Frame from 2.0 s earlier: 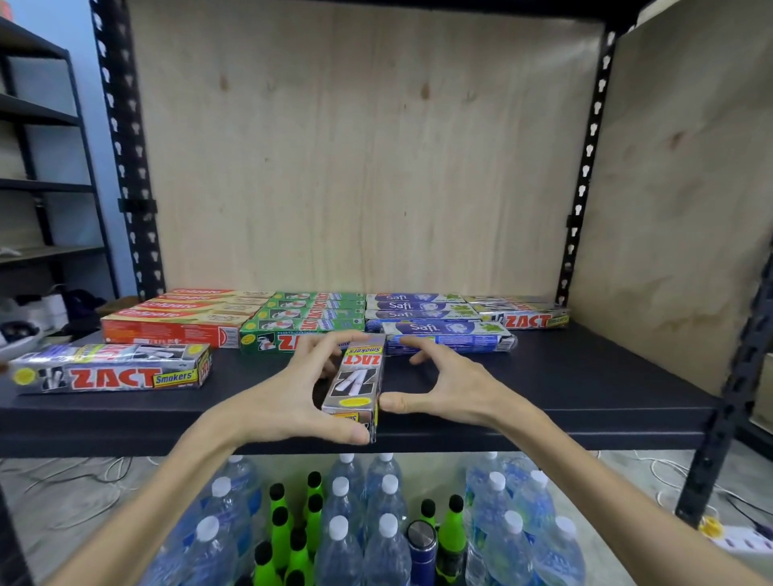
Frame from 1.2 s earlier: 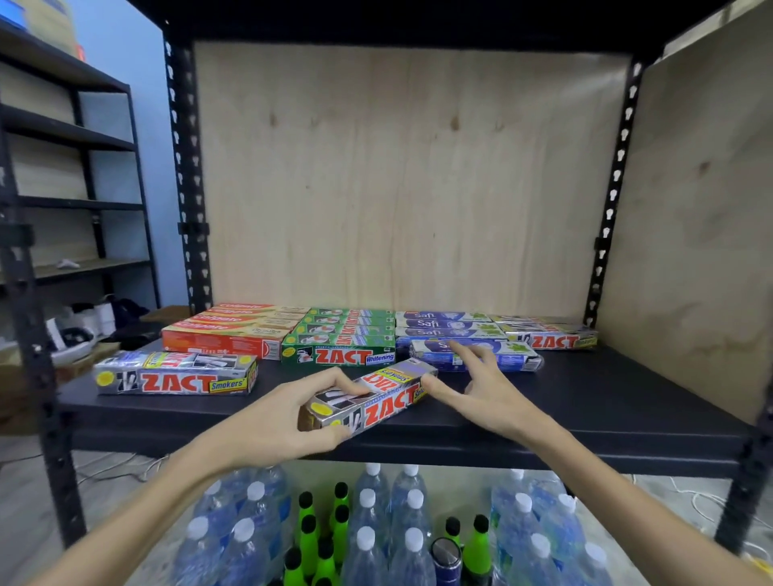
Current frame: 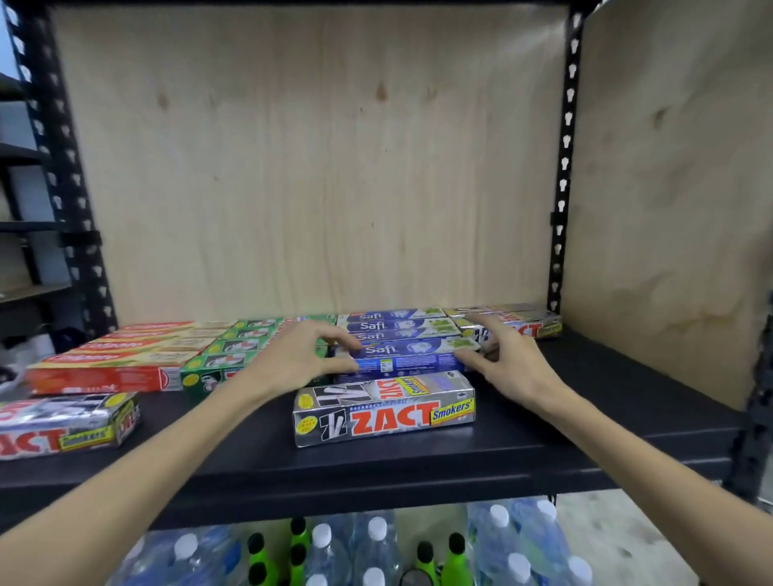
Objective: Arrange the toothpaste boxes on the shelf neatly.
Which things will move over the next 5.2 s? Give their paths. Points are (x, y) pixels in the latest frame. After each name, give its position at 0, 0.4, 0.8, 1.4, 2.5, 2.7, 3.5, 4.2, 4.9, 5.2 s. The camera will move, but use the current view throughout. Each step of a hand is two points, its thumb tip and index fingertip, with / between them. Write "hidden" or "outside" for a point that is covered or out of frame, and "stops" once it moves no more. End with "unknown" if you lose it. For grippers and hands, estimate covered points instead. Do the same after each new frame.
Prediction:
silver ZACT Smokers toothpaste box: (384, 407) (384, 407) (386, 410) (564, 381) (521, 340) stops
silver ZACT Smokers toothpaste box: (51, 426) (51, 426) (51, 426) (51, 426) (51, 426) (51, 426) (51, 426) (51, 426) (166, 415) (287, 410)
left hand: (360, 365)/(363, 347) (345, 357)/(349, 345) (326, 402)/(329, 395) (519, 383)/(518, 365) (493, 341)/(472, 319) (489, 341)/(472, 326) (457, 372)/(425, 323) (78, 427)/(36, 375) (12, 428)/(49, 391) (177, 411)/(206, 389)
right hand: (456, 350)/(463, 316) (449, 355)/(456, 319) (444, 408)/(441, 363) (619, 381)/(617, 326) (561, 340)/(559, 300) (561, 344)/(562, 303) (536, 363)/(559, 310) (187, 429)/(248, 340) (149, 440)/(160, 396) (301, 437)/(310, 392)

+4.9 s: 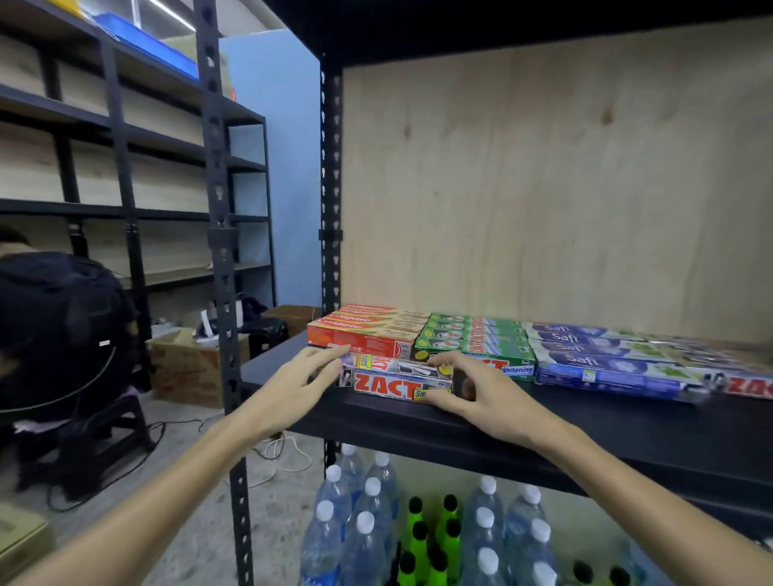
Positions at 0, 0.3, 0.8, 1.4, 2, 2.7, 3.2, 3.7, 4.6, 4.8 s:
silver ZACT Smokers toothpaste box: (394, 378) (485, 395) (483, 406) (470, 407) (492, 392) (595, 408) (690, 419) (752, 421) (696, 399) (690, 398)
left hand: (342, 362)/(349, 343) (442, 375)/(455, 363) (510, 417)/(475, 394) (534, 463)/(491, 404) (480, 414)/(473, 364) (603, 428)/(591, 387) (713, 429)/(688, 393) outside/(762, 390) (743, 401)/(695, 347) (743, 402)/(685, 347)
right hand: (429, 392)/(427, 362) (554, 417)/(551, 384) (574, 402)/(550, 383) (561, 415)/(559, 370) (560, 413)/(575, 358) (711, 442)/(722, 381) outside outside outside outside

